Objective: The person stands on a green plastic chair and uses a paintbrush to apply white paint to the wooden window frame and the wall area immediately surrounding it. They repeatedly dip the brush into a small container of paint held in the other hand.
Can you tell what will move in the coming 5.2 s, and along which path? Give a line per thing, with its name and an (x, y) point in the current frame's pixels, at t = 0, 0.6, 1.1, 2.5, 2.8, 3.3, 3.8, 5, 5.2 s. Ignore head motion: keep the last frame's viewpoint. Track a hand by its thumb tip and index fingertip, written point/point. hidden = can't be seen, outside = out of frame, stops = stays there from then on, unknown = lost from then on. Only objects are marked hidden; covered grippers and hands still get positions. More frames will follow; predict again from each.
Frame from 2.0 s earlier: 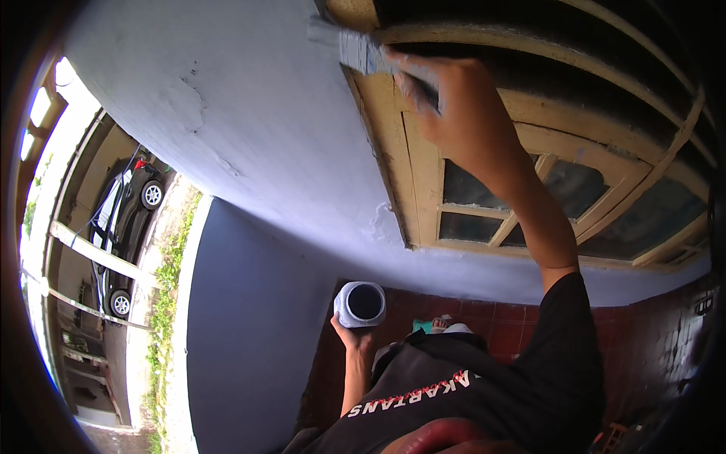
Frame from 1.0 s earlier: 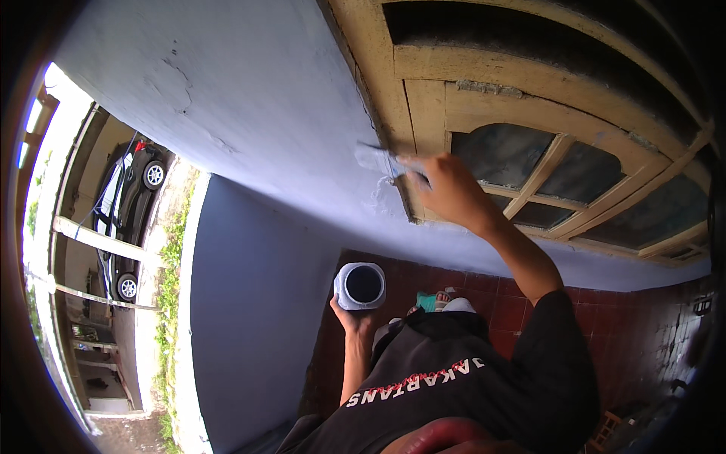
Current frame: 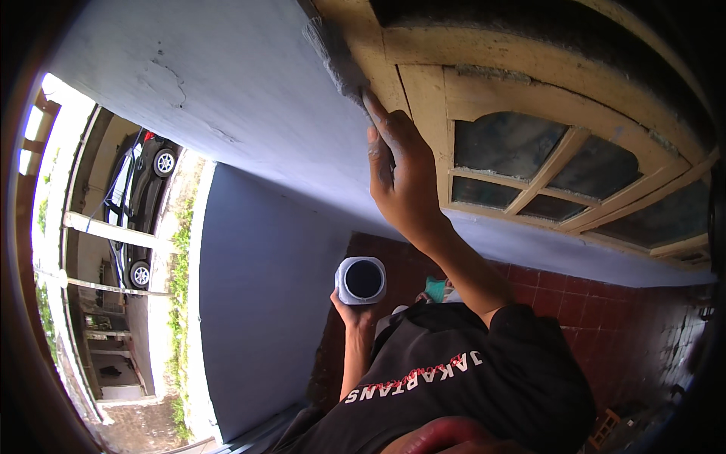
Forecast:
paint-covered paintbrush: (353, 83) (395, 205) (408, 187) (410, 195) (419, 208) (398, 169) (408, 179) (387, 138) (391, 155)
right hand: (370, 138)/(366, 94) (411, 219)/(408, 208) (419, 206)/(418, 191) (421, 215)/(420, 196) (427, 225)/(427, 214) (414, 197)/(411, 177) (419, 201)/(418, 182) (402, 172)/(397, 144) (406, 183)/(403, 158)

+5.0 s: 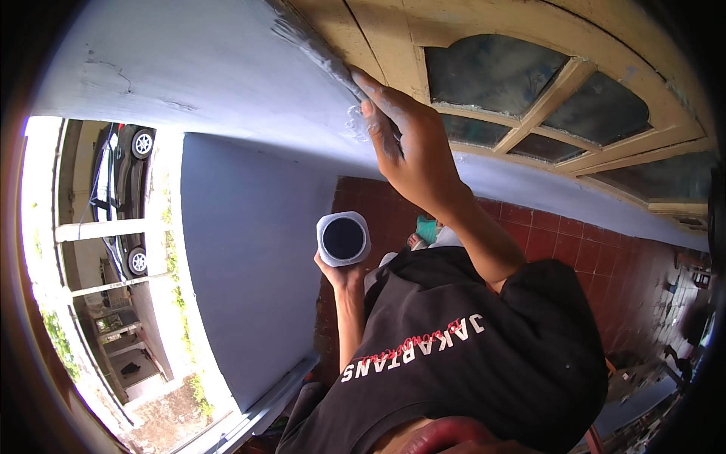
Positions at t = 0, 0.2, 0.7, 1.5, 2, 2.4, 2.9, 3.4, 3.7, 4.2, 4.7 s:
paint-covered paintbrush: (344, 77) (353, 95) (356, 100) (348, 67) (294, 45) (294, 40) (264, 1) (375, 214) (361, 220) (342, 219) (385, 216)
open plastic paint jar: (343, 239) (342, 239) (346, 239) (346, 239) (350, 234) (345, 235) (344, 229) (312, 208) (324, 205) (324, 209) (346, 210)
left hand: (323, 244)/(335, 233) (321, 245)/(334, 231) (322, 245)/(337, 229) (322, 245)/(336, 231) (324, 241)/(342, 224) (321, 243)/(334, 228) (319, 235)/(335, 219) (282, 221)/(298, 196) (292, 218)/(311, 192) (291, 221)/(308, 193) (315, 221)/(331, 197)
right hand: (366, 115)/(357, 82) (374, 127)/(368, 98) (379, 139)/(373, 110) (376, 96)/(371, 70) (318, 80)/(310, 39) (319, 74)/(317, 43) (296, 36)/(297, 7) (409, 216)/(400, 204) (390, 225)/(373, 213) (360, 226)/(342, 218) (405, 210)/(408, 207)

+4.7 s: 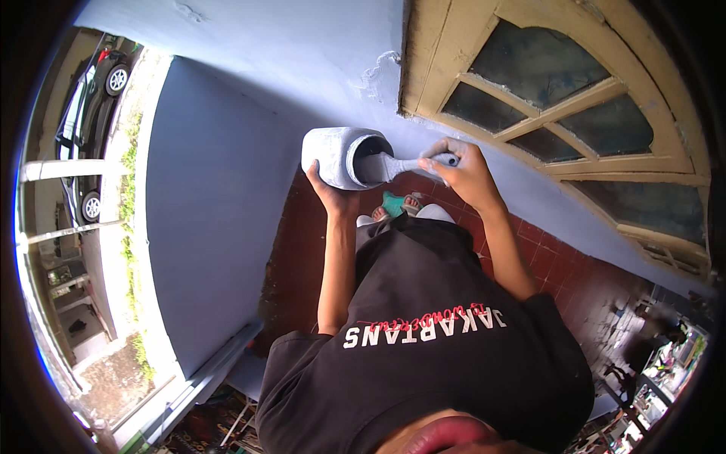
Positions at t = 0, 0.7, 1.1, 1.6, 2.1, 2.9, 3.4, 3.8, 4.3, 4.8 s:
paint-covered paintbrush: (399, 166) (411, 173) (412, 180) (419, 184) (411, 172) (407, 177) (434, 184) (448, 181) (452, 112) outside
open plastic paint jar: (346, 158) (368, 164) (369, 163) (364, 161) (362, 161) (368, 162) (362, 166) (363, 166) (340, 173) (336, 171)
left hand: (311, 162)/(330, 141) (334, 170)/(355, 154) (331, 168)/(355, 152) (328, 167)/(353, 152) (322, 164)/(350, 146) (331, 164)/(356, 148) (326, 169)/(351, 151) (327, 168)/(354, 152) (308, 174)/(330, 158) (305, 175)/(329, 158)
right hand: (423, 163)/(426, 162) (434, 188)/(425, 174) (436, 197)/(427, 182) (443, 199)/(434, 183) (435, 189)/(425, 175) (435, 190)/(427, 173) (458, 185)/(447, 184) (471, 187)/(459, 184) (464, 141)/(464, 125) outside

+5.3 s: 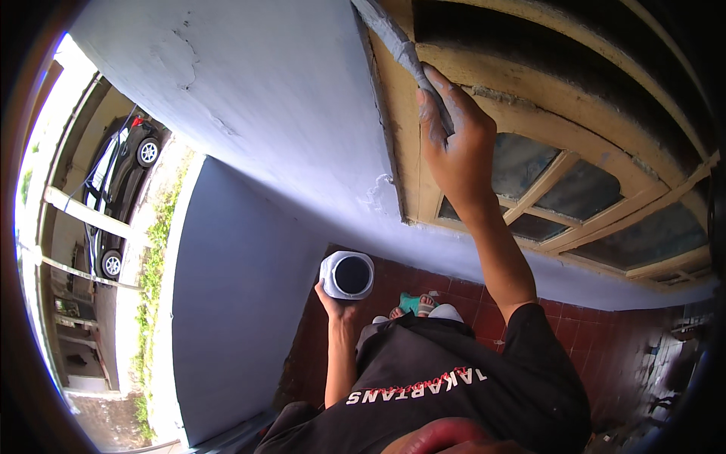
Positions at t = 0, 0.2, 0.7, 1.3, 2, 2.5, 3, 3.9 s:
paint-covered paintbrush: (410, 60) (409, 78) (409, 153) (414, 192) (410, 173) (415, 224) (408, 204) (412, 234)
open plastic paint jar: (347, 276) (346, 275) (346, 274) (345, 277) (344, 283) (338, 289) (338, 289) (331, 293)
left hand: (321, 278)/(340, 264) (320, 276)/(340, 262) (325, 274)/(341, 266) (322, 278)/(338, 269) (323, 284)/(337, 275) (319, 288)/(332, 281) (319, 289)/(332, 280) (310, 287)/(326, 281)
right hand: (422, 95)/(425, 70) (423, 118)/(427, 93) (421, 185)/(426, 165) (421, 206)/(423, 196) (423, 204)/(424, 185) (422, 240)/(423, 231) (419, 229)/(420, 214) (415, 247)/(417, 241)

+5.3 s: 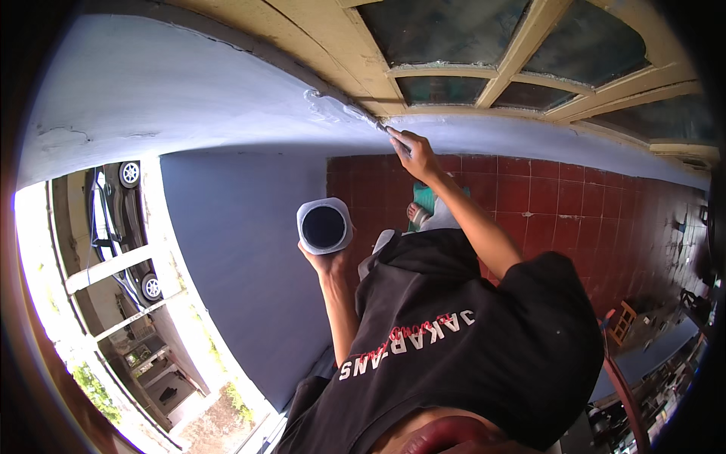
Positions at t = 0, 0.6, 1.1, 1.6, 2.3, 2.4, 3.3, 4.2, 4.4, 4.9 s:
paint-covered paintbrush: (378, 125) (376, 129) (387, 134) (353, 111) (227, 37) (181, 22) outside hidden hidden hidden
open plastic paint jar: (324, 226) (322, 234) (321, 232) (323, 226) (324, 223) (326, 221) (326, 206) (333, 199) (331, 203) (338, 190)
left hand: (302, 230)/(315, 216) (302, 235)/(316, 221) (302, 231)/(314, 218) (300, 227)/(316, 212) (305, 229)/(315, 216) (305, 231)/(314, 215) (304, 219)/(316, 198) (312, 214)/(324, 190) (310, 213)/(320, 198) (317, 205)/(328, 182)
right hand: (392, 143)/(387, 132) (387, 141)/(385, 131) (397, 146)/(395, 137) (370, 128)/(366, 111) (266, 54)/(256, 29) (223, 33)/(214, 6) unknown

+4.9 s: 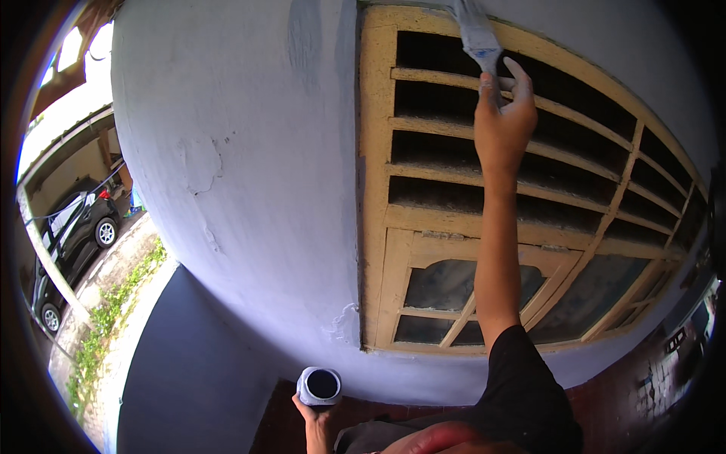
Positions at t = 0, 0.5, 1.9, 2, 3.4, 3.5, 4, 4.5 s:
paint-covered paintbrush: (483, 48) (507, 58) (476, 48) (497, 53) (476, 27) (436, 21) (386, 14) (389, 18)
left hand: (296, 392)/(312, 379) (291, 392)/(306, 383) (297, 395)/(310, 384) (296, 394)/(309, 384) (309, 379)/(324, 370) (309, 379)/(324, 370) (299, 396)/(315, 382) (301, 393)/(317, 379)
right hand: (485, 77)/(502, 64) (493, 79)/(503, 72) (472, 69)/(474, 50) (498, 77)/(501, 60) (480, 54)/(480, 35) (442, 46)/(443, 26) (400, 27)/(399, 15) (404, 38)/(404, 22)

